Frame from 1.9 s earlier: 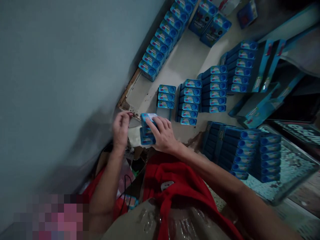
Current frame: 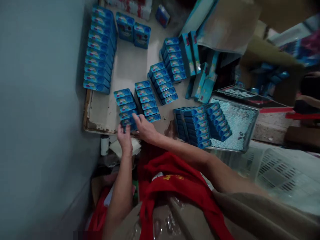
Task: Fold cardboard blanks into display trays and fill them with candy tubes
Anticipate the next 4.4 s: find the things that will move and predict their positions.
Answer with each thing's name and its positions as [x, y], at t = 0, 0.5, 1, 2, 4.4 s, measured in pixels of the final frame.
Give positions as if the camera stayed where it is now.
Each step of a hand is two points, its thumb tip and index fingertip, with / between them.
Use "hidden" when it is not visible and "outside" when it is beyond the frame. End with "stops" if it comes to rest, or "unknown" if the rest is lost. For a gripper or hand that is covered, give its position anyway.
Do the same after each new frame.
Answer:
bunch of blue candy packs: [129, 122] [133, 124] [131, 121] [135, 123] [160, 110]
display tray of blue candy packs: [126, 109] [130, 110] [129, 109] [131, 113] [156, 101]
display tray of blue candy packs: [147, 101] [147, 101] [147, 101] [147, 101] [177, 63]
left hand: [131, 123]/[125, 120] [134, 125]/[124, 122] [130, 125]/[122, 124] [133, 119]/[124, 117] [168, 58]/[162, 63]
right hand: [139, 127]/[134, 115] [135, 133]/[141, 118] [139, 128]/[136, 116] [141, 122]/[141, 118] [187, 51]/[191, 59]

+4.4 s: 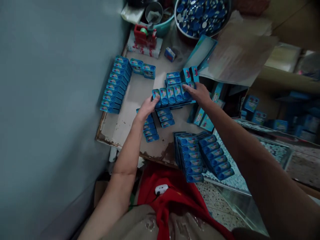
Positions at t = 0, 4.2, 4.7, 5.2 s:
display tray of blue candy packs: [174, 95] [164, 149] stops
display tray of blue candy packs: [165, 115] [162, 108] [150, 105] [140, 117]
left hand: [160, 94]/[159, 95] [172, 127]/[158, 113] unknown
right hand: [182, 86]/[188, 90] [165, 115]/[168, 119] [151, 92]/[151, 87] [150, 116]/[158, 117]

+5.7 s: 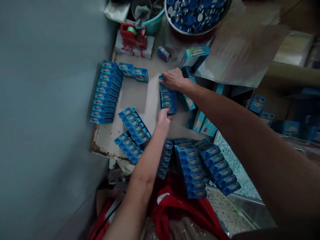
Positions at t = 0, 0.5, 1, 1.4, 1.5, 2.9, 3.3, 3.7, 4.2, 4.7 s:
display tray of blue candy packs: [167, 97] [164, 97] [179, 123] [174, 128] stops
teal cardboard display tray: [187, 97] [187, 97] [187, 97] [187, 97] [187, 97] [157, 101] [114, 147] [118, 147] stops
teal cardboard display tray: [191, 77] [191, 77] [191, 77] [191, 77] [191, 77] [191, 84] [131, 107] [128, 110] stops
bunch of blue candy packs: [103, 115] [103, 115] [103, 115] [103, 115] [103, 115] [103, 115] [103, 115] [107, 115] [103, 117] [110, 143]
left hand: [168, 105]/[169, 107] [149, 94]/[146, 91] [166, 111]/[166, 108] [125, 117]/[127, 110] [125, 118]/[129, 110] [158, 109]/[158, 113] [120, 154]/[123, 153] [96, 113]/[94, 108] [94, 122]/[98, 118] [112, 151]/[115, 149]
right hand: [159, 83]/[164, 80] [161, 88]/[173, 86] [178, 118]/[182, 121] [173, 118]/[177, 115] [173, 119]/[176, 114] [192, 90]/[191, 81] [131, 112]/[134, 104] [104, 126]/[106, 109] [100, 123]/[98, 109] [112, 151]/[106, 130]

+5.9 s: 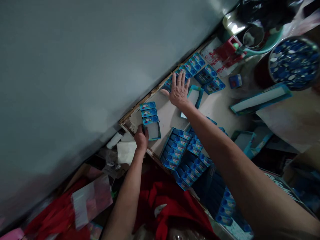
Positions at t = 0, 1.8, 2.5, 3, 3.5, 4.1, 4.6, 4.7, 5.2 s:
teal cardboard display tray: [151, 125] hidden [151, 121] [151, 121] [152, 120] stops
teal cardboard display tray: [194, 99] [194, 99] [194, 99] [194, 99] [194, 99] [191, 107] [188, 103] stops
bunch of blue candy packs: [149, 113] [149, 113] [148, 111] [147, 107] [149, 106] stops
bunch of blue candy packs: [175, 81] [155, 132] [154, 130] [156, 132] [158, 131] [156, 127] stops
bunch of blue candy packs: [191, 67] [191, 67] [191, 67] [186, 65] [183, 70] [200, 93] [197, 89] [183, 79] [183, 79]
blue candy pack: [206, 75] [206, 75] [206, 75] [206, 75] [206, 75] [206, 75] [206, 75] [206, 75] [213, 62]
right hand: [161, 87]/[172, 71] [157, 147]/[146, 145] [159, 131]/[151, 113] [172, 76]/[185, 59] [176, 79]/[184, 57] [196, 105]/[201, 81] [189, 101]/[189, 76] [189, 97]/[191, 72] [212, 63]/[216, 55]

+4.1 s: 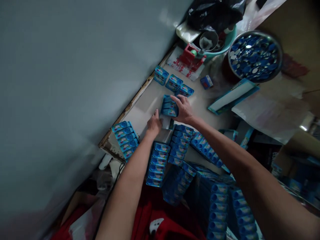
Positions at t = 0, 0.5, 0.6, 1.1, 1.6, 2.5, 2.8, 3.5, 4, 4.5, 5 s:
teal cardboard display tray: [167, 119] [165, 115] [166, 116] [167, 113] [167, 112] [151, 108] [151, 106] stops
bunch of blue candy packs: [170, 106] [165, 104] [150, 94] stops
blue candy pack: [174, 83] [174, 83] [174, 83] [178, 72] [187, 86] [151, 115] [155, 114] [156, 108] stops
blue candy pack: [185, 91] [185, 91] [185, 91] [185, 91] [183, 92] [153, 121] [157, 119] [158, 114] stops
blue candy pack: [161, 75] [161, 75] [161, 75] [161, 75] [161, 75] [161, 75] [161, 75] [164, 105] [167, 128] [159, 123] [159, 121]
left hand: [161, 119]/[156, 110] [158, 120]/[157, 111] [158, 120]/[156, 111] [159, 120]/[158, 111] [159, 119]/[157, 110] [148, 125]/[145, 117] [150, 124]/[146, 110] [157, 117]/[158, 102] [150, 118]/[155, 104] [151, 121]/[158, 112] [149, 128]/[159, 115]
right hand: [172, 116]/[171, 94] [165, 114]/[159, 90] [163, 110]/[159, 86] [178, 74]/[181, 65] [183, 89]/[189, 75] [155, 123]/[150, 110] [158, 121]/[152, 112] unknown

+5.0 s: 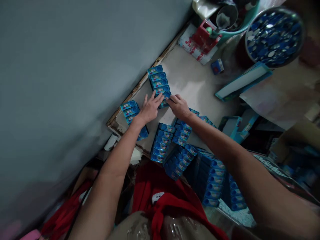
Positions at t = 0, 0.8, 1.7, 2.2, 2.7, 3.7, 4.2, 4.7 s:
teal cardboard display tray: [243, 82] [243, 82] [243, 82] [243, 82] [243, 82] [232, 74] [249, 59] outside
teal cardboard display tray: hidden [229, 124] [229, 124] [222, 96] [214, 60] [213, 63] [212, 72] outside
teal cardboard display tray: hidden [246, 119] [246, 119] [247, 108] [223, 123] [221, 116] [262, 104] hidden
teal cardboard display tray: hidden [233, 136] [233, 136] [233, 136] [233, 136] [235, 133] [259, 122] hidden
left hand: [154, 109]/[166, 96] [151, 109]/[157, 97] [238, 124]/[236, 115] unknown
right hand: [169, 102]/[164, 100] [192, 108]/[188, 102] [250, 100]/[249, 99] [261, 115]/[261, 110] [236, 129]/[233, 127] [236, 120]/[240, 115] [284, 107]/[283, 102] unknown

